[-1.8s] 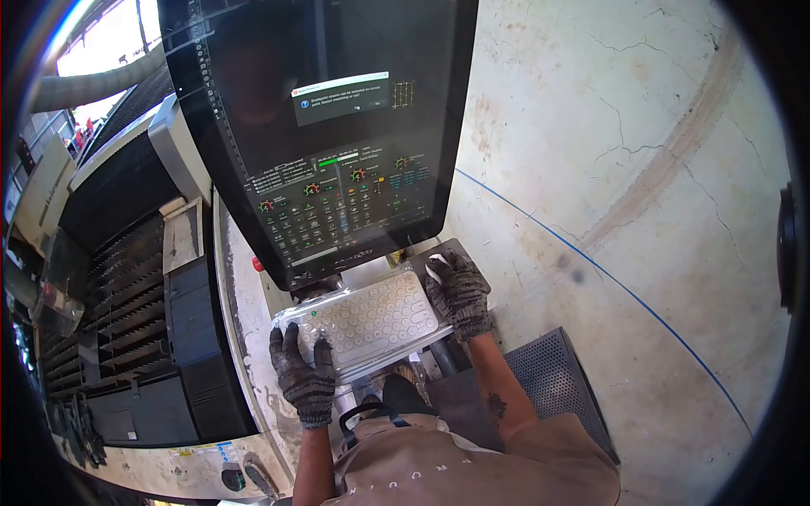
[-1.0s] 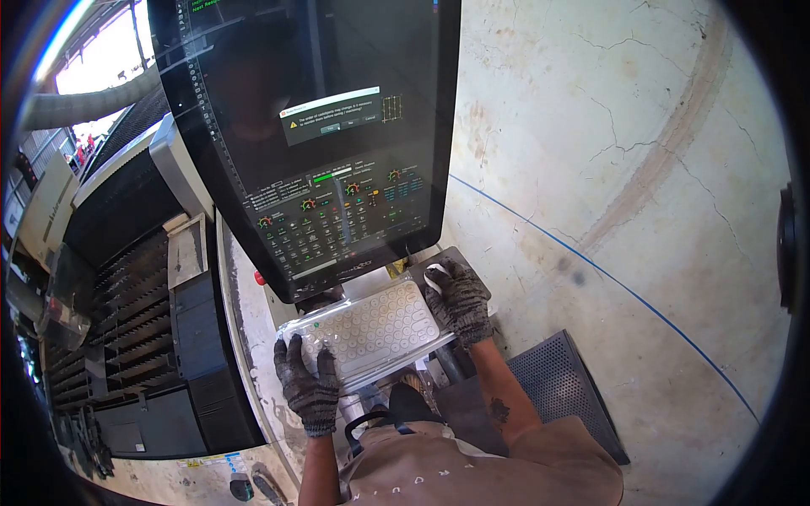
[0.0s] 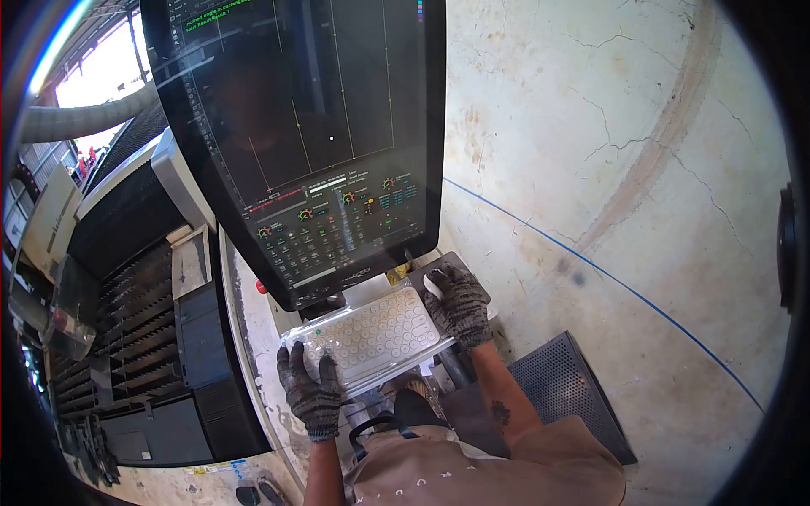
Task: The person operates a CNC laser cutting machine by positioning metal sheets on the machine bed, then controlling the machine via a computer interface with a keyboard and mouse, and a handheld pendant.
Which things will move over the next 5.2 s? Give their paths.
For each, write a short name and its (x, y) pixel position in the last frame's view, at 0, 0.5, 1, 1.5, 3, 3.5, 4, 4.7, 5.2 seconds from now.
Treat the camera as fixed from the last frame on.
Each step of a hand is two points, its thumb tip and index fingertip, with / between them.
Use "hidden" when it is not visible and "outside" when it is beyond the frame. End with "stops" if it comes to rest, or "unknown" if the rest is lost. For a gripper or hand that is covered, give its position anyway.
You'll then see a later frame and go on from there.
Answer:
handheld control pendant: (271, 492) (271, 492) (271, 492) (271, 492) outside hidden hidden hidden hidden
left hand: (327, 361)/(297, 347) (326, 360)/(297, 348) (326, 360)/(297, 347) (313, 437)/(299, 433) outside unknown
right hand: (425, 294)/(433, 273) (425, 295)/(434, 273) (428, 296)/(433, 276) (428, 299)/(436, 277) outside/(190, 497) unknown

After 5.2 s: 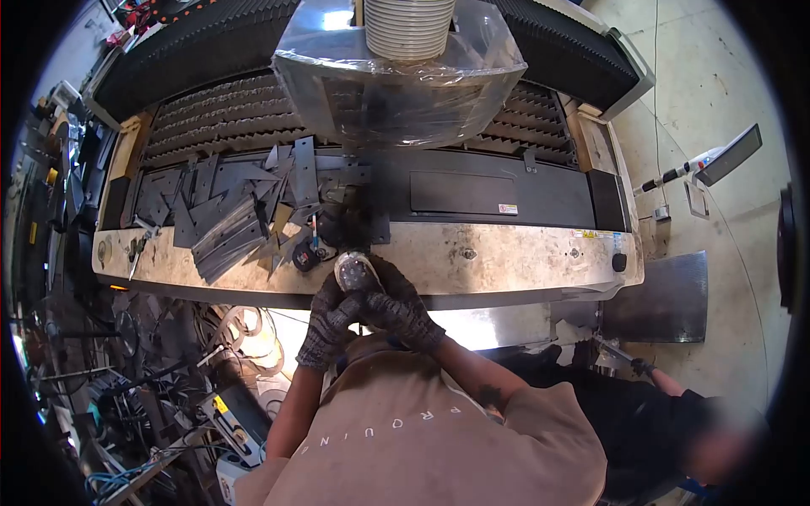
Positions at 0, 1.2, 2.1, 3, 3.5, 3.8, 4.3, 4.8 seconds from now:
handheld control pendant: (358, 283) (388, 235) (385, 241) (394, 242) stops
left hand: (360, 297)/(354, 263) (381, 246)/(374, 217) (381, 252)/(372, 224) (390, 262)/(380, 230) (393, 264)/(382, 233) stops
right hand: (362, 295)/(363, 259) (403, 248)/(397, 213) (384, 253)/(390, 218) (391, 240)/(391, 223) (392, 245)/(394, 224) (395, 243)/(393, 226) stops

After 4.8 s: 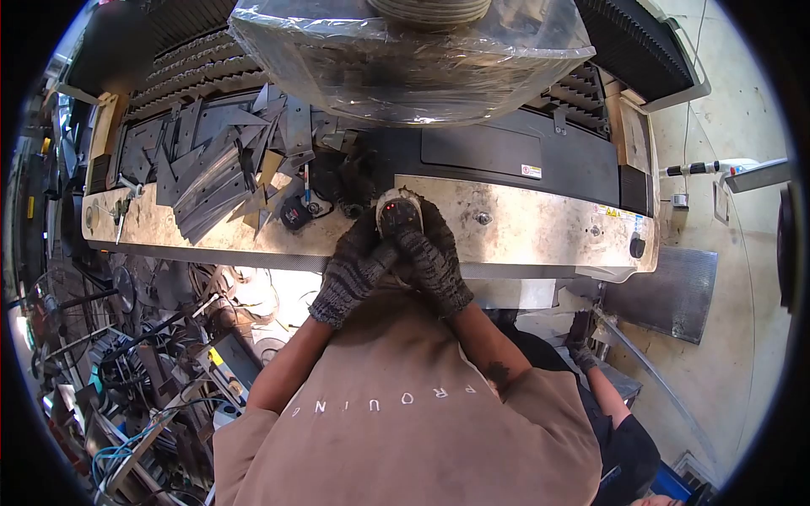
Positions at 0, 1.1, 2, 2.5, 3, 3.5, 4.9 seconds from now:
handheld control pendant: (400, 225) hidden hidden hidden hidden hidden (505, 147)

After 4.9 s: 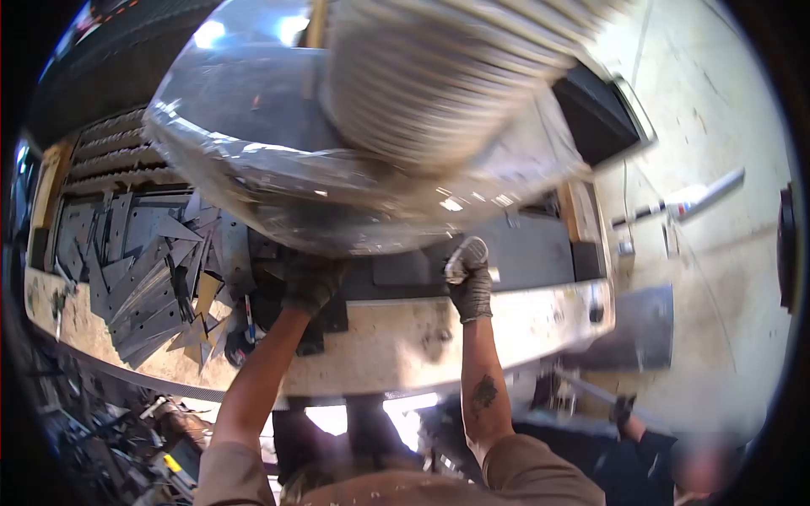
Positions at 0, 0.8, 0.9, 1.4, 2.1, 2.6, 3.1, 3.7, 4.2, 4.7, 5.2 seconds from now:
handheld control pendant: (464, 259) (475, 379) (466, 374) (457, 371) (440, 370) (439, 369) (435, 363) (440, 367) (437, 367) (430, 372) (428, 371)
left hand: (334, 262)/(329, 242) (316, 409)/(309, 386) (313, 401)/(307, 382) (309, 399)/(305, 377) (311, 397)/(306, 377) (312, 397)/(304, 376) (310, 396)/(304, 377) (313, 398)/(305, 377) (312, 398)/(305, 376) (304, 393)/(305, 374) (305, 390)/(303, 372)
right hand: (470, 259)/(470, 242) (480, 396)/(483, 332) (474, 390)/(473, 328) (463, 382)/(464, 327) (439, 385)/(462, 323) (449, 358)/(449, 317) (437, 373)/(443, 323) (435, 381)/(450, 324) (432, 377)/(446, 324) (427, 380)/(441, 327) (422, 379)/(432, 328)

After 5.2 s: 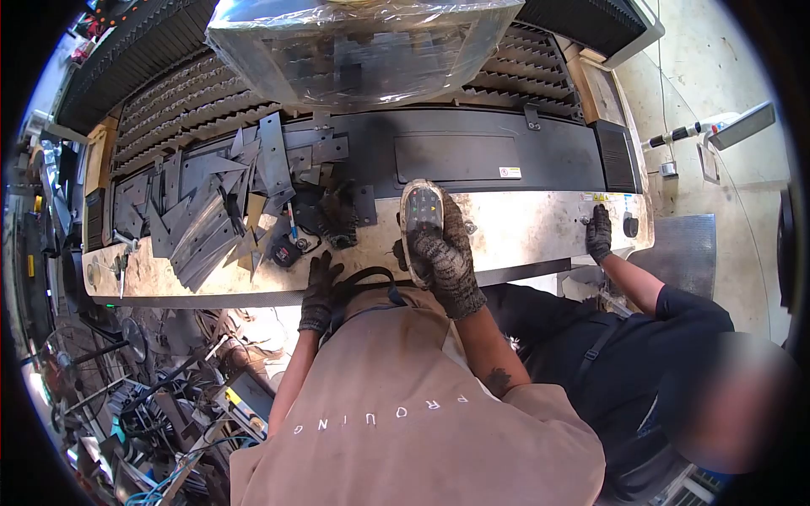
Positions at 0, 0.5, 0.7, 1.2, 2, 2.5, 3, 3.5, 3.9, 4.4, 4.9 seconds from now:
handheld control pendant: (423, 229) (420, 229) (418, 230) (425, 236) (430, 257) stops
right hand: (416, 234)/(426, 193) (416, 239)/(423, 198) (417, 238)/(419, 200) (422, 220)/(422, 197) (425, 242)/(426, 237) (428, 248)/(427, 235) (432, 258)/(425, 232) (428, 250)/(425, 232) stops

